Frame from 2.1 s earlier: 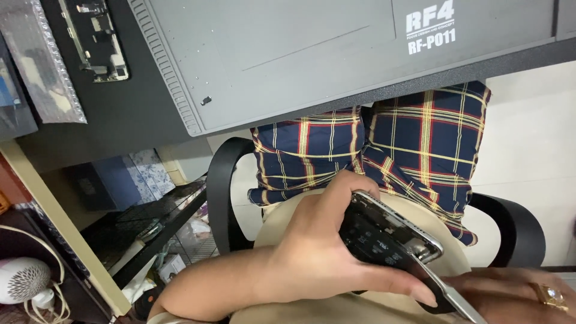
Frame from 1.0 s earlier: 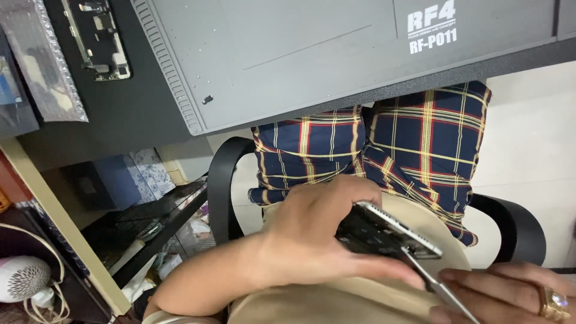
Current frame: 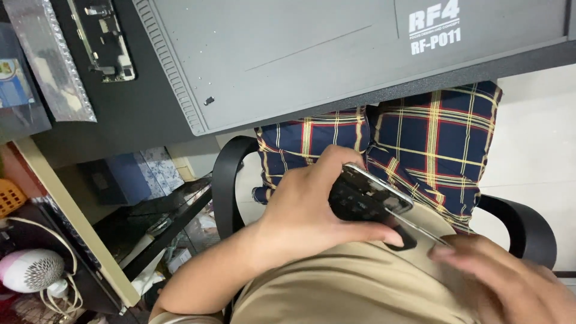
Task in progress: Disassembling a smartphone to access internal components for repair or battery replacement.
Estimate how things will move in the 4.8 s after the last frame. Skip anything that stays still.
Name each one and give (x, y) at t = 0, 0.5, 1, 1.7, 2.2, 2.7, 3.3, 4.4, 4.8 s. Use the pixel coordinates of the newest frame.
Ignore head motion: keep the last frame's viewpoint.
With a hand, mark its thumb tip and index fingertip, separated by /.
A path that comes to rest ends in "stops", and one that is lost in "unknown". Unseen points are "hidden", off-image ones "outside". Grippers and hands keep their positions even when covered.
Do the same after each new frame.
metal tweezers: (427, 233) (430, 229) (428, 232) (425, 226) (431, 223) (426, 227) (424, 225) stops
left hand: (394, 240)/(363, 168) (397, 234)/(356, 163) (394, 238)/(356, 169) stops
right hand: (465, 277)/(445, 247) (450, 249)/(446, 233) (446, 252)/(444, 232) (440, 243)/(442, 228) (443, 234)/(449, 227) (446, 242)/(448, 224) (446, 242)/(448, 226) (445, 235)/(445, 224) (444, 237)/(442, 222)

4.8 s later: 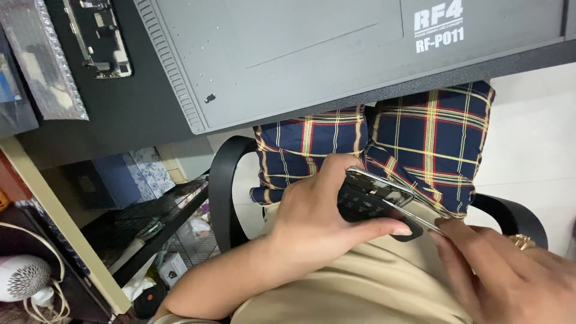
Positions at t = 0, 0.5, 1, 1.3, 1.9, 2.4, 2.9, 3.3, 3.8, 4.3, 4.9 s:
right hand: (447, 234)/(445, 219) (443, 232)/(445, 222) (444, 228)/(444, 221) (442, 228)/(441, 224) (444, 236)/(436, 206) (444, 234)/(445, 219) (444, 228)/(446, 221) (444, 227)/(444, 224) (446, 230)/(442, 212) (440, 225)/(441, 218) (443, 224)/(445, 220)

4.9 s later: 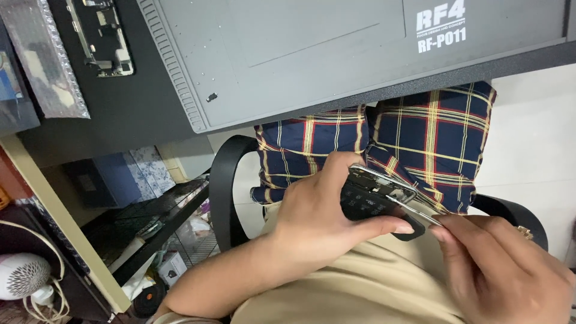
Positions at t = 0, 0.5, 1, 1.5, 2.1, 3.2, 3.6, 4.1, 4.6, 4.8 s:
left hand: (404, 226)/(356, 165) (404, 226)/(356, 162) (404, 229)/(357, 164) (404, 228)/(356, 163) (402, 238)/(361, 166) (402, 241)/(363, 174) (400, 234)/(357, 170) stops
right hand: (444, 224)/(445, 220) (448, 223)/(448, 212) (444, 231)/(446, 202) (438, 236)/(443, 213) (444, 222)/(434, 202) (434, 237)/(436, 224) (435, 233)/(438, 225) (435, 232)/(436, 224) (438, 236)/(436, 211) (440, 231)/(442, 216)

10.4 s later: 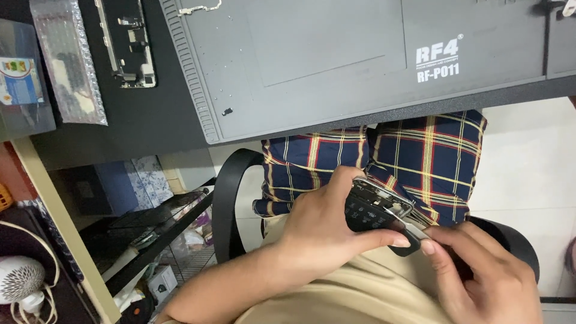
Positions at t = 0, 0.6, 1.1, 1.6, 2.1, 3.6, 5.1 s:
metal tweezers: (418, 231) (419, 232) (427, 231) (420, 232) (427, 227) (439, 224) (456, 218)
right hand: (431, 245)/(426, 234) (432, 243)/(430, 232) (438, 244)/(437, 231) (436, 252)/(433, 233) (442, 240)/(442, 230) (456, 227)/(456, 226) (474, 228)/(465, 224)

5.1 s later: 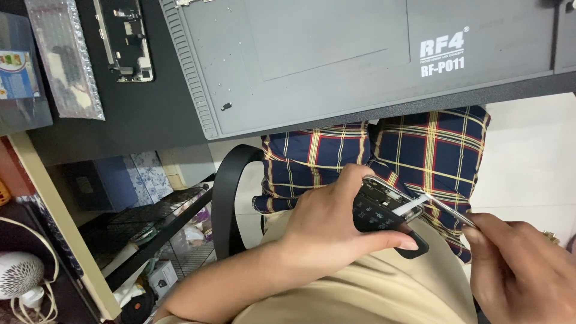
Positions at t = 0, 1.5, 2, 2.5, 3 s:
metal tweezers: (460, 217) (474, 212) (483, 211) (462, 225) (441, 240)
white adhesive strip: (410, 205) (419, 204) (424, 203) hidden hidden
right hand: (477, 227)/(469, 223) (488, 229)/(483, 218) (495, 231)/(496, 214) (504, 240)/(494, 224) (471, 250)/(459, 236)

